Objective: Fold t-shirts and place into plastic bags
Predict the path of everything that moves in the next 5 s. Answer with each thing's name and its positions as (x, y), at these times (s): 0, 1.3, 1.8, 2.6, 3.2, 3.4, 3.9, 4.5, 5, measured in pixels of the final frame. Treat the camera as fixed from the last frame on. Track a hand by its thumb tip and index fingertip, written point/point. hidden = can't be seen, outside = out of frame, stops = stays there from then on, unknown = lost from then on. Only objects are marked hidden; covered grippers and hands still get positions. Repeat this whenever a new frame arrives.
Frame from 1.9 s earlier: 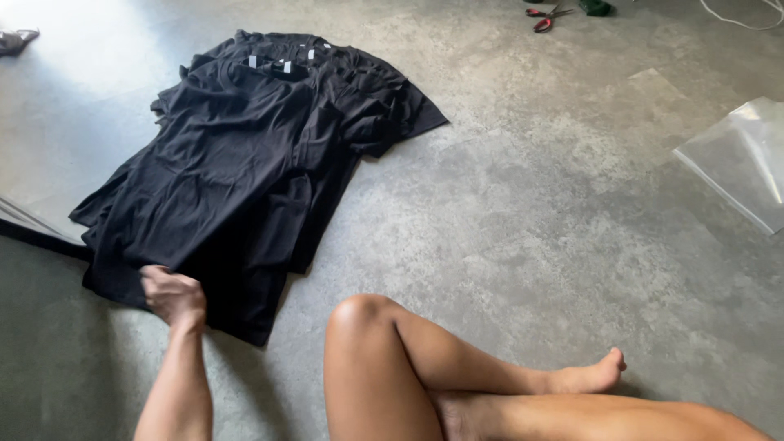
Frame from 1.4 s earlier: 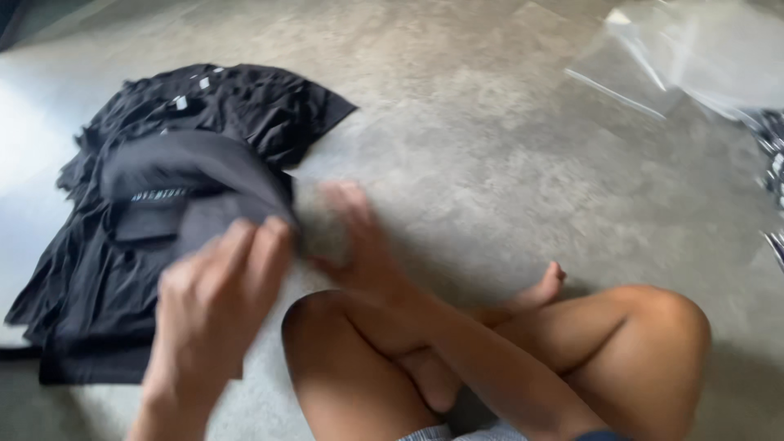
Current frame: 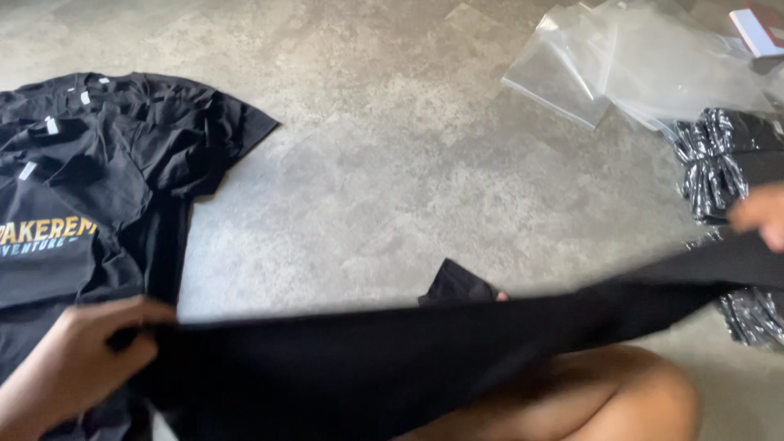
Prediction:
black t-shirt: (392, 361) (397, 214) (393, 214) (448, 57) (423, 164) (417, 188) (417, 213) (409, 208) (409, 208)
left hand: (148, 347)/(176, 330) (332, 300)/(295, 285) (326, 315)/(280, 291) (175, 6)/(161, 7) (290, 255)/(287, 255) (292, 286)/(293, 285) (286, 312)/(270, 303) (384, 281)/(372, 246) (313, 247)/(298, 233)

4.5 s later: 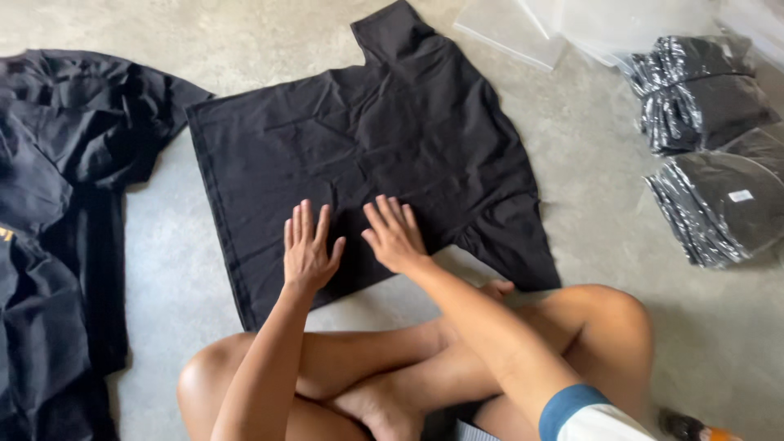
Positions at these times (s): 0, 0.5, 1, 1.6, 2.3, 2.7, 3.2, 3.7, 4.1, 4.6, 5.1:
black t-shirt: (368, 172) (368, 172) (368, 172) (365, 177) (352, 182) (340, 154) (360, 151) (373, 156) (383, 168) (389, 175) (389, 175)
left hand: (346, 248)/(329, 214) (267, 223)/(248, 210) (292, 295)/(275, 278) (269, 301)/(268, 302) (216, 302)/(228, 299) (200, 230)/(188, 235) (232, 266)/(217, 270) (218, 266)/(214, 274) (237, 276)/(240, 303) (339, 257)/(320, 232) (334, 250)/(316, 218)
right hand: (366, 238)/(368, 209) (500, 188)/(516, 167) (534, 226)/(569, 218) (524, 261)/(538, 257) (571, 209)/(570, 189) (502, 113)/(505, 117) (511, 170)/(526, 162) (542, 172)/(547, 172) (546, 187)/(552, 193) (439, 214)/(451, 187) (416, 221)/(418, 193)

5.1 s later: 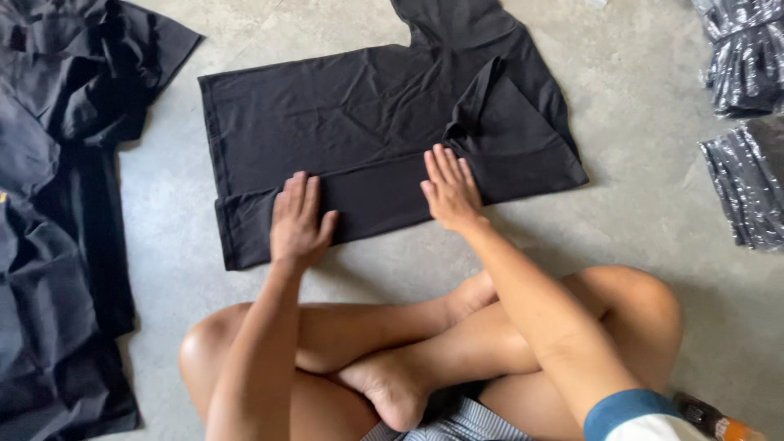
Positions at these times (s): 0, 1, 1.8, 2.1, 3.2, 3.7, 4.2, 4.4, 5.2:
black t-shirt: (392, 141) (392, 141) (394, 141) (395, 138) (396, 148) (396, 148) (396, 148) (396, 148) (377, 152)
left hand: (332, 219)/(313, 184) (413, 185)/(412, 181) (459, 133)/(462, 142) (462, 157)/(452, 160) (423, 202)/(417, 160) (250, 218)/(228, 192) (269, 230)/(234, 208) (258, 217)/(229, 204) (202, 136)/(208, 138)
right hand: (424, 187)/(427, 156) (484, 140)/(486, 100) (497, 126)/(489, 90) (509, 124)/(493, 107) (474, 159)/(490, 128) (475, 162)/(491, 129) (497, 175)/(522, 145) (507, 166)/(529, 136) (453, 36)/(461, 18)

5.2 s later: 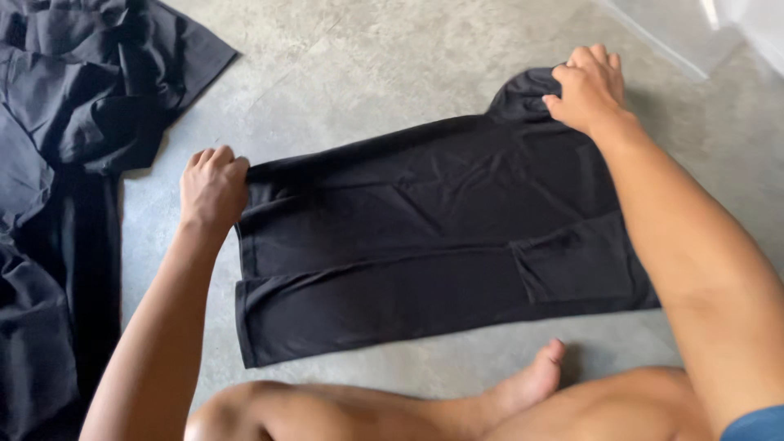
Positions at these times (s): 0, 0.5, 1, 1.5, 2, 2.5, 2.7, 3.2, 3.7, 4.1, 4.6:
black t-shirt: (435, 233) (439, 266) (444, 257) (456, 274) (456, 263) (464, 265) (462, 271) (457, 268) (457, 268) (434, 266) (443, 273)
left hand: (234, 185)/(241, 188) (249, 275)/(258, 259) (346, 300)/(344, 275) (571, 277)/(571, 225) (530, 231)/(510, 201) (524, 234)/(515, 198) (530, 237)/(529, 203) (550, 250)/(544, 213) (275, 260)/(251, 237) (257, 228)/(234, 210) (255, 216)/(237, 205)
right hand: (542, 108)/(555, 89) (589, 278)/(584, 257) (570, 294)/(563, 262) (589, 277)/(581, 248) (610, 207)/(626, 195) (620, 214)/(615, 193) (634, 209)/(630, 183) (559, 226)/(581, 193) (570, 227)/(594, 194) (308, 355)/(304, 348) (245, 366)/(244, 363)

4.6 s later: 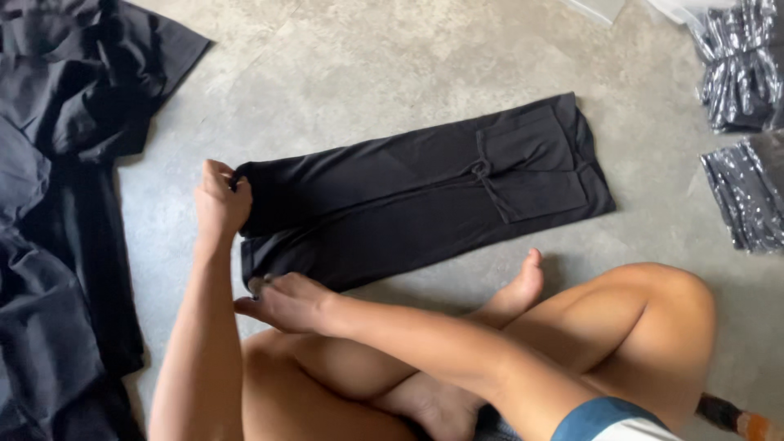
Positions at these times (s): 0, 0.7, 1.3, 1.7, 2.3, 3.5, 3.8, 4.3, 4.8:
black t-shirt: (423, 198) (549, 174) (529, 173) (513, 171) (426, 189) (422, 191) (420, 198) stops
left hand: (246, 183)/(228, 174) (578, 89)/(591, 68) (576, 116)/(584, 97) (478, 179)/(462, 143) (437, 259)/(408, 232) (329, 166)/(316, 164) (422, 206)/(401, 175) (391, 228)/(355, 199) (455, 301)/(440, 262)
right hand: (260, 311)/(258, 310) (611, 195)/(614, 179) (599, 197)/(608, 183) (591, 193)/(606, 170) (454, 234)/(468, 199) (437, 90)/(436, 78) (435, 189)/(439, 164) (482, 223)/(507, 195) (467, 236)/(490, 204)

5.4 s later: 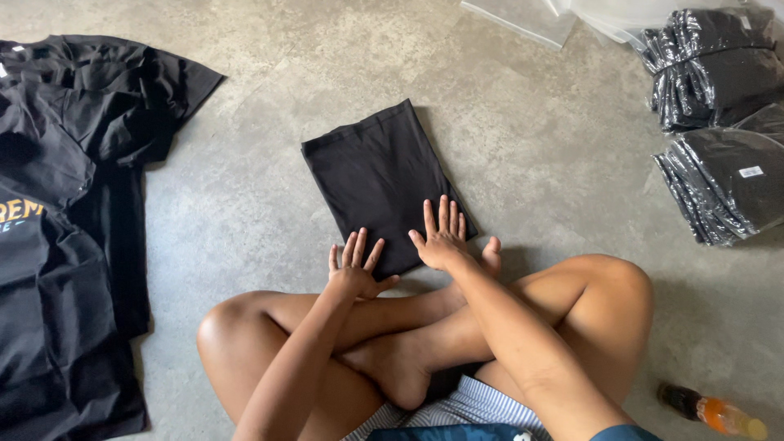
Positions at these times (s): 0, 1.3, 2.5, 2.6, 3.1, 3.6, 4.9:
black t-shirt: (386, 186) (386, 186) (386, 186) (386, 186) (386, 186) (386, 186) (478, 175)
clear plastic zip bag: (521, 20) hidden (449, 116) (411, 141) (355, 166) (292, 172) (257, 173)
left hand: (398, 285)/(381, 250) (338, 184)/(315, 183) (372, 200)/(350, 172) (384, 217)/(377, 189) (383, 250)/(381, 248) (275, 224)/(274, 218) (410, 188)/(444, 198)
right hand: (412, 238)/(428, 210) (394, 203)/(398, 194) (451, 182)/(444, 182) (425, 206)/(421, 213) (426, 216)/(458, 193) (390, 226)/(403, 189) (422, 210)/(422, 194)

